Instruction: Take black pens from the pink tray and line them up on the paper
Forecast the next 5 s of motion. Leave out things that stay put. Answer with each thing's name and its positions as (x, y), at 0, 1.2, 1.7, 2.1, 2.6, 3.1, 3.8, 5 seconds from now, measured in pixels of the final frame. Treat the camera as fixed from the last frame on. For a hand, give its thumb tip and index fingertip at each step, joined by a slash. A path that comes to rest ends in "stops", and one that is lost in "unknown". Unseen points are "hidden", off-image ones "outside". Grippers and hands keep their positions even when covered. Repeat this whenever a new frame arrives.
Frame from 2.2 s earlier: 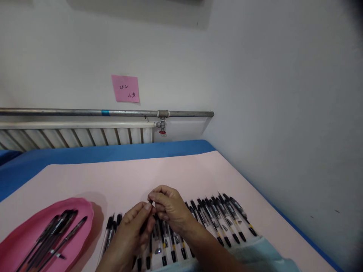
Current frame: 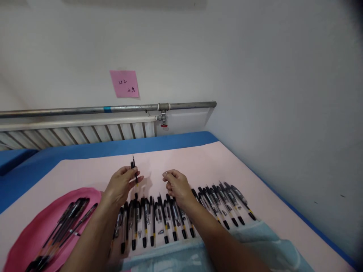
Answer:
black pen: (133, 171) (137, 181) (143, 179) (143, 179) (142, 178) (142, 178) (141, 181) (141, 183)
thin ink refill: (135, 168) (145, 177) (145, 177) hidden hidden hidden hidden hidden
pen cap: hidden hidden hidden hidden (155, 171) (147, 176) (145, 174) (144, 179)
left hand: (138, 169)/(135, 171) (138, 181)/(135, 178) (141, 176)/(138, 174) (142, 180)/(140, 179) (141, 184)/(139, 182) (142, 183)/(140, 182) (142, 180)/(140, 179) (142, 180)/(140, 182)
right hand: (164, 174)/(166, 177) (159, 179)/(159, 182) (158, 176)/(155, 176) (150, 181)/(145, 181) (151, 175)/(148, 168) (153, 177)/(147, 176) (150, 178)/(146, 178) (149, 181)/(144, 178)

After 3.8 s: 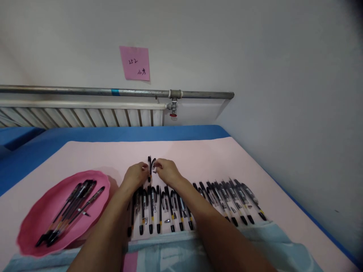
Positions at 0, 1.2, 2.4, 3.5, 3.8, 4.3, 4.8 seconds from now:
black pen: (85, 209) (85, 209) hidden (154, 167) (154, 167) stops
pen cap: (153, 162) (152, 167) (148, 168) hidden hidden hidden hidden
pen cap: hidden hidden hidden (157, 160) (157, 161) (158, 162) (172, 162)
right hand: (158, 167)/(153, 167) (157, 170)/(152, 167) (155, 167)/(150, 167) (159, 154)/(157, 161) (159, 155)/(157, 162) (163, 152)/(163, 158) (168, 153)/(170, 155)

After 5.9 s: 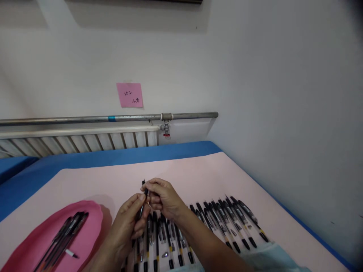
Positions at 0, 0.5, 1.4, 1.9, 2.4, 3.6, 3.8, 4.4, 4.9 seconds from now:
black pen: (144, 199) (143, 201) (144, 202) (144, 203) (144, 204) (155, 189) (157, 190) (155, 190) (151, 187)
left hand: (146, 193)/(148, 200) (146, 192)/(147, 202) (146, 193)/(148, 200) (148, 194)/(150, 202) (148, 195)/(149, 203) (154, 176)/(153, 176) (148, 182)/(147, 183) (141, 194)/(140, 192) (142, 198)/(142, 191)
right hand: (146, 185)/(147, 187) (146, 184)/(146, 185) (145, 185)/(150, 186) (152, 178)/(154, 179) (150, 186)/(152, 186) (170, 172)/(168, 175) (165, 178)/(163, 180) (162, 190)/(160, 192) (155, 191)/(153, 191)

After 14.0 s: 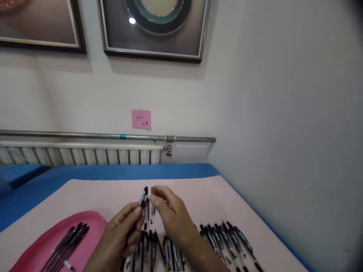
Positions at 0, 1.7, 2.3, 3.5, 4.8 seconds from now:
black pen: (142, 202) (172, 226) (173, 227) (169, 232) (165, 240)
right hand: (155, 194)/(151, 190) (175, 216)/(176, 220) (174, 217)/(174, 221) (174, 217)/(171, 218) (197, 201)/(200, 202)

